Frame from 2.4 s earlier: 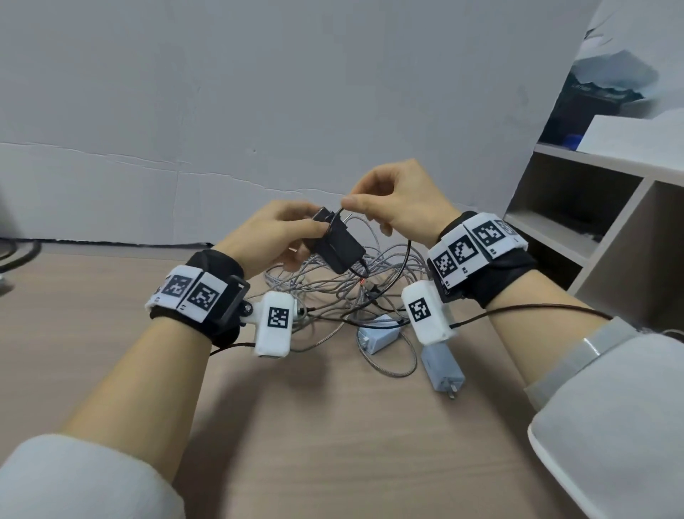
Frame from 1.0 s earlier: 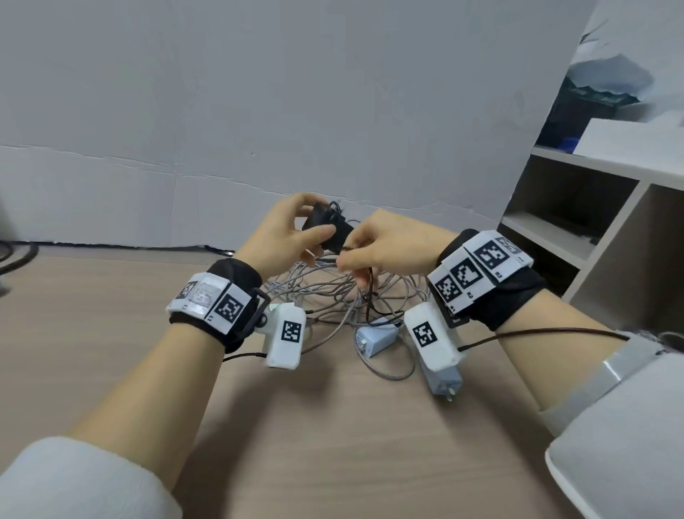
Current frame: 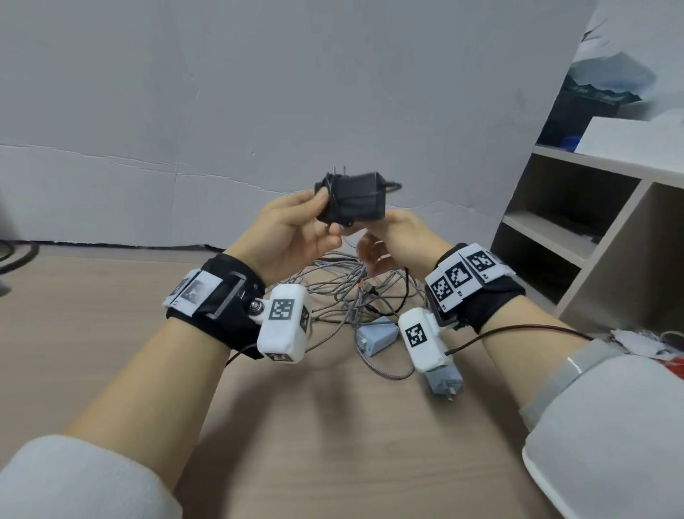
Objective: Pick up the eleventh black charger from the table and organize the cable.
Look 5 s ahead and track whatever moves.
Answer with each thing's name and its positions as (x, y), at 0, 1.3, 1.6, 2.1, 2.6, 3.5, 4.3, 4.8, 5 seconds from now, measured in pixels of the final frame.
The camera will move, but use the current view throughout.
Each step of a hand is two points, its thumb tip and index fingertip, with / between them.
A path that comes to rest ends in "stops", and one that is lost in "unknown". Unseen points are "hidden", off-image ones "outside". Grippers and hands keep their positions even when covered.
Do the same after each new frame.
black charger with cable: (354, 198) (354, 243) (345, 208) (340, 221) (345, 236) (335, 233) (355, 248) (353, 263) (349, 259)
left hand: (329, 197)/(351, 196) (334, 230)/(347, 223) (320, 197)/(331, 199) (333, 212)/(328, 206) (330, 208)/(329, 204) (323, 220)/(320, 223) (343, 233)/(338, 234) (346, 235)/(342, 241) (342, 230)/(338, 238)
right hand: (358, 214)/(345, 235) (368, 216)/(364, 222) (350, 246)/(342, 237) (335, 280)/(344, 278) (345, 214)/(361, 225) (359, 221)/(358, 232) (343, 210)/(353, 211) (348, 223)/(350, 231) (347, 223)/(333, 229)

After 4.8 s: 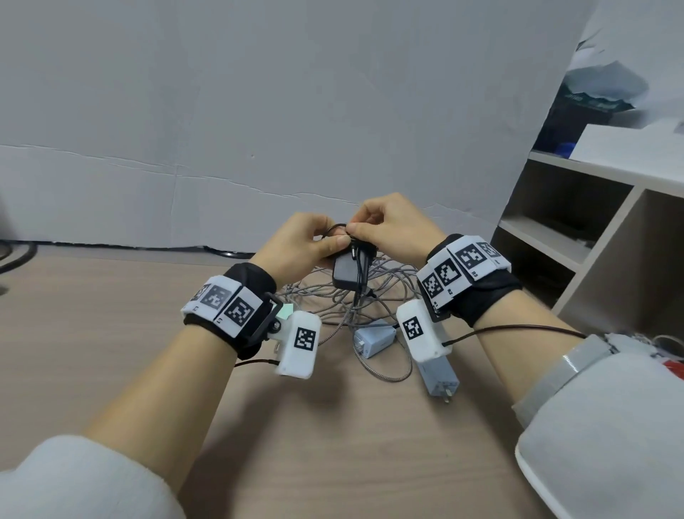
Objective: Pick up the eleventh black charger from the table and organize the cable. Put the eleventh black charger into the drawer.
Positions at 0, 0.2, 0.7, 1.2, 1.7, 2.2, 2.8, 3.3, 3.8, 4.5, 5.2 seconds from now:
black charger with cable: (352, 265) (347, 261) (342, 242) (346, 242) (326, 226) (344, 227) (342, 241) (359, 250) (411, 254) outside outside
left hand: (345, 238)/(341, 244) (341, 233)/(337, 241) (336, 226)/(329, 229) (341, 228)/(329, 231) (316, 215)/(306, 200) (333, 214)/(334, 212) (323, 222)/(328, 238) (341, 237)/(341, 227) (391, 227)/(398, 227) outside outside
right hand: (347, 227)/(349, 234) (346, 227)/(332, 232) (355, 248)/(359, 229) (329, 231)/(354, 227) (359, 219)/(362, 223) (356, 202)/(361, 208) (361, 206)/(367, 212) (360, 204)/(361, 223) (399, 241)/(419, 218) outside outside

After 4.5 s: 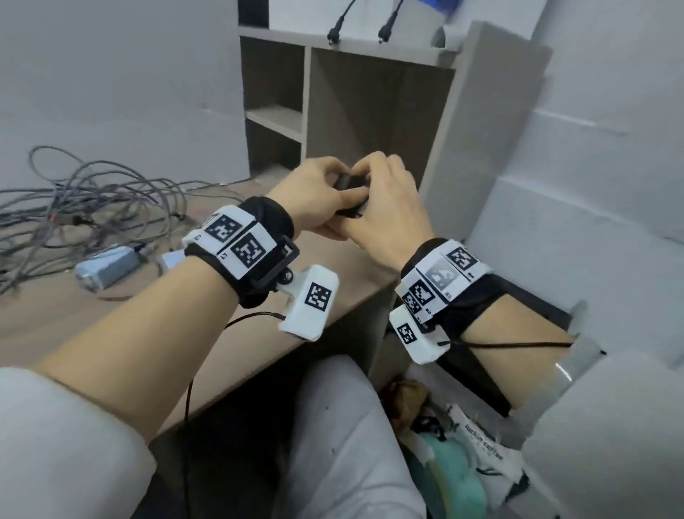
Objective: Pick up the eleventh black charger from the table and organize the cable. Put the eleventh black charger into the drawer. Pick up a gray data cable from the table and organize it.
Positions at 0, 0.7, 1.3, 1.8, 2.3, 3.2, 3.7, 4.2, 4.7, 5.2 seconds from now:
black charger with cable: (352, 193) (525, 321) (528, 348) (531, 353) hidden hidden hidden hidden hidden hidden
tangle of gray data cables: (85, 209) (85, 209) (85, 209) (85, 209) (85, 209) (85, 209) (108, 210) (31, 154) (34, 178) (37, 186)
light blue charger: (107, 268) (107, 268) (107, 268) (107, 268) (107, 268) (107, 268) (107, 268) (93, 215) (118, 193) (111, 198)
light blue charger: (172, 260) (172, 260) (172, 260) (172, 260) (172, 260) (172, 260) (172, 260) (109, 210) (139, 194) (143, 202)
left hand: (366, 190)/(359, 181) (524, 311)/(534, 298) (525, 351)/(529, 347) (515, 362)/(513, 349) (496, 277)/(497, 283) (29, 189)/(19, 179) (91, 239)/(96, 210) outside outside outside
right hand: (327, 220)/(352, 178) (551, 322)/(563, 335) (550, 332)/(556, 341) (550, 334)/(555, 343) (563, 290)/(572, 295) (126, 205)/(149, 176) (109, 221)/(119, 198) (82, 109)/(79, 118) (122, 99)/(121, 112) (131, 113)/(145, 103)

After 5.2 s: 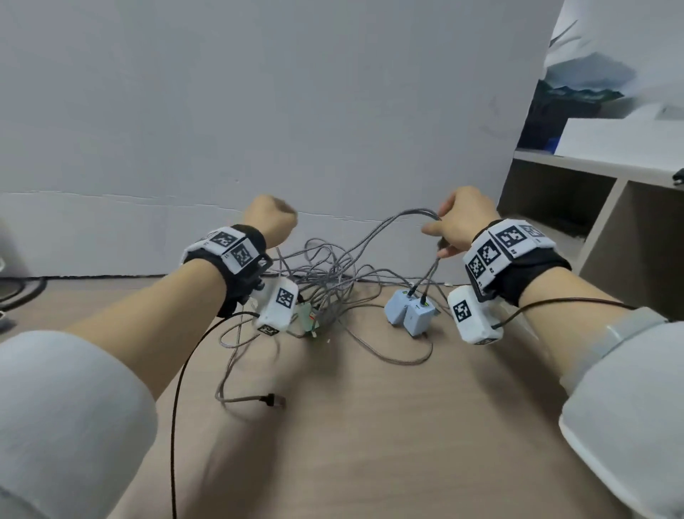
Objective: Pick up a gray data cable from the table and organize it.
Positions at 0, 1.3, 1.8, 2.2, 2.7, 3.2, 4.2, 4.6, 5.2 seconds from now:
tangle of gray data cables: (337, 273) (325, 278) (290, 289) (331, 278) (321, 281) (324, 281) (369, 276) (365, 276) (342, 285)
light blue charger: (398, 307) (253, 250) (196, 244) (180, 285) (164, 326) stops
light blue charger: (419, 316) (401, 367) stops
mint green charger: (306, 318) (306, 318) (306, 318) (306, 318) (306, 318) (306, 318) (306, 318) (288, 303) (286, 306)
left hand: (290, 218)/(297, 218) (302, 175)/(310, 193) (189, 172)/(197, 178) (234, 245)/(239, 261) (253, 258)/(257, 226) (267, 198)/(265, 217) (238, 248)/(254, 220) (301, 252)/(296, 260) (187, 203)/(199, 217)
right hand: (424, 230)/(438, 224) (360, 216)/(359, 192) (315, 279)/(324, 290) (383, 212)/(387, 229) (316, 219)/(327, 233) (289, 286)/(287, 290) (324, 294)/(325, 296) (305, 284)/(300, 281) (329, 253)/(327, 259)

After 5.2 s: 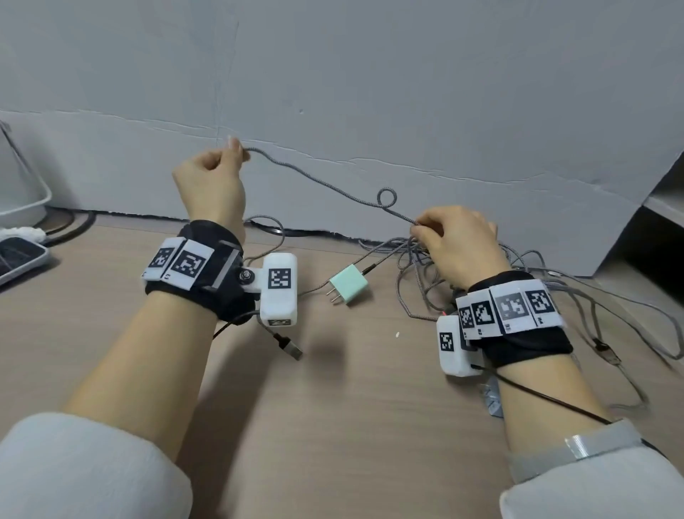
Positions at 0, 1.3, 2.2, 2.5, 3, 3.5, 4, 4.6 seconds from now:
tangle of gray data cables: (427, 268) (426, 273) (442, 274) (439, 278) (435, 274) (428, 277) (430, 278) (427, 273)
left hand: (237, 136)/(251, 156) (228, 161)/(236, 178) (414, 213)/(408, 229) (421, 186)/(414, 212) (392, 203)/(382, 219) (387, 138)/(384, 166) (397, 109)/(388, 142) (234, 172)/(235, 167)
right hand: (414, 221)/(409, 228) (400, 253)/(408, 252) (407, 227)/(429, 246) (418, 222)/(434, 246) (420, 221)/(420, 219) (411, 222)/(413, 248) (401, 218)/(411, 242) (431, 232)/(431, 249)

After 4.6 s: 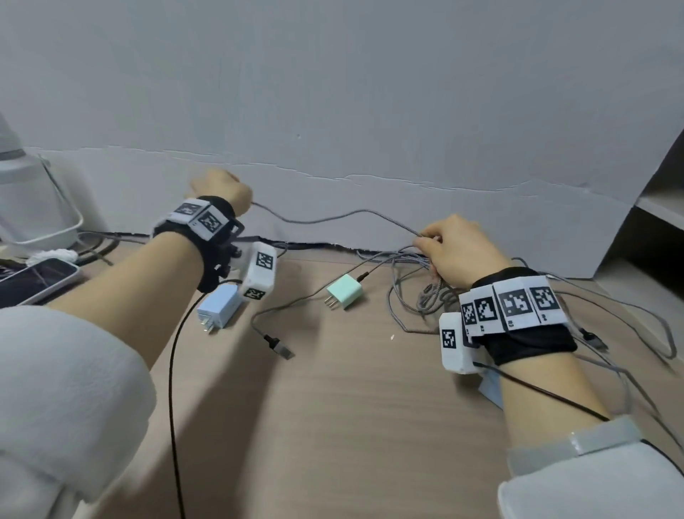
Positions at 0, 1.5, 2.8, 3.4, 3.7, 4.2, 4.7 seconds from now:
left hand: (239, 192)/(241, 188) (255, 173)/(266, 190) (255, 137)/(252, 152) (439, 215)/(424, 224) (399, 120)/(383, 148) (290, 100)/(294, 122) (355, 218)/(388, 189)
right hand: (419, 239)/(421, 255) (435, 246)/(445, 260) (432, 247)/(439, 260) (436, 220)/(432, 231) (443, 225)/(441, 239) (430, 275)/(438, 282) (416, 221)/(421, 241)

